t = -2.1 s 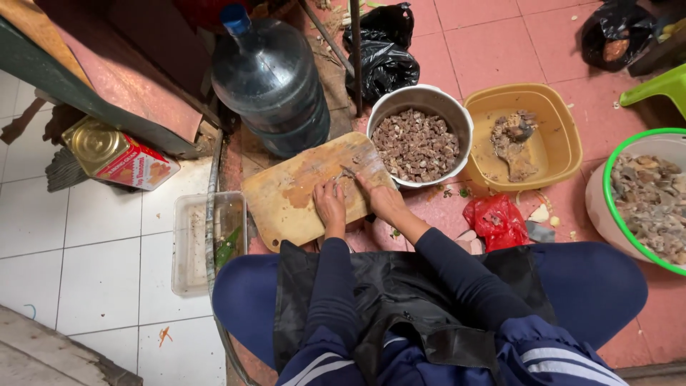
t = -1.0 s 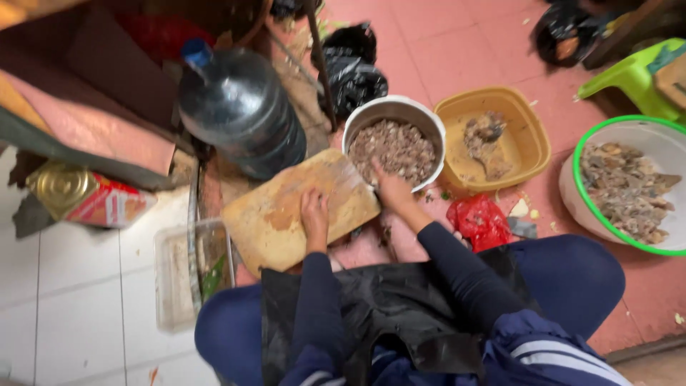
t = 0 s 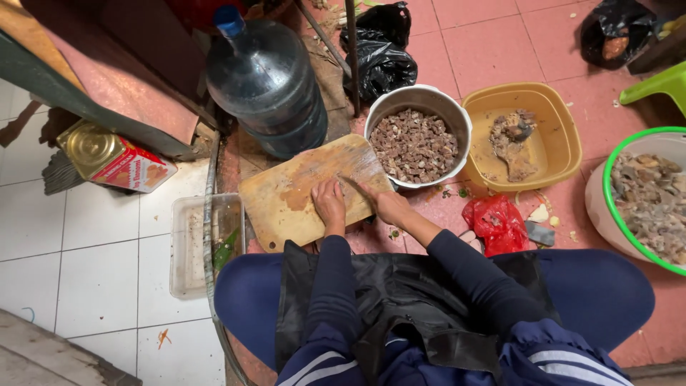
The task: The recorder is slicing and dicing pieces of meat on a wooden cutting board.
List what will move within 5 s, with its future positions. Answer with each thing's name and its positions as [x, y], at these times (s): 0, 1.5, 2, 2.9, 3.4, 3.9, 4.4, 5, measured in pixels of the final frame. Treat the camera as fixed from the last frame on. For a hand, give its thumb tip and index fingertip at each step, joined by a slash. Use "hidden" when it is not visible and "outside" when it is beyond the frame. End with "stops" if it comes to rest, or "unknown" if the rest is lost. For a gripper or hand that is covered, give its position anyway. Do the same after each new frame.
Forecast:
kitchen knife with red handle: [359, 188] [352, 185] [359, 187] [336, 180] [364, 176] [352, 180] [347, 183] [354, 181]
small brown meat piece: [336, 183] [338, 180] [336, 180] [331, 180] [344, 176] [315, 188] [317, 193] [319, 185]
left hand: [339, 183]/[338, 181] [338, 182]/[337, 183] [337, 184]/[336, 185] [339, 184]/[335, 180] [338, 185]/[337, 173] [341, 179]/[338, 173] [344, 181]/[343, 178] [325, 185]/[319, 181]
right hand: [369, 200]/[360, 183] [373, 199]/[355, 184] [371, 205]/[353, 181] [359, 198]/[340, 180] [377, 194]/[364, 174] [375, 198]/[356, 179] [366, 199]/[352, 181] [366, 201]/[358, 189]

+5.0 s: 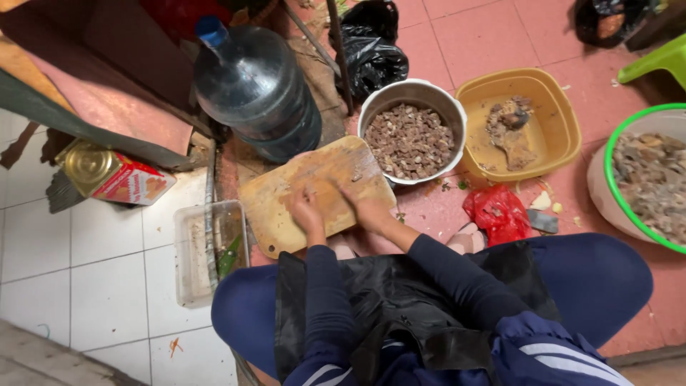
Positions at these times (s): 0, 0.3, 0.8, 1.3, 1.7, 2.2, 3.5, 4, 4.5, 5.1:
kitchen knife with red handle: [341, 189] [355, 179] [314, 191] [322, 198] [313, 193] [379, 183] [556, 149] [565, 165] [562, 168] [514, 161]
dark gray meat chunk: [516, 117] [516, 117] [516, 117] [516, 117] [516, 117] [516, 117] [510, 118] [467, 125] [449, 140] [449, 140]
left hand: [313, 194]/[307, 190] [318, 191]/[314, 184] [317, 190]/[314, 188] [311, 193]/[310, 190] [310, 193]/[309, 192] [326, 196]/[308, 190] [484, 159]/[491, 159] [467, 140]/[460, 142] [455, 199]/[454, 202] [490, 149]/[488, 144]
right hand: [355, 207]/[345, 196] [367, 191]/[350, 173] [339, 205]/[321, 189] [348, 211]/[329, 196] [338, 208]/[318, 192] [395, 186]/[373, 172] [544, 167]/[546, 162] [553, 180]/[556, 173] [550, 182]/[551, 180] [503, 179]/[509, 169]

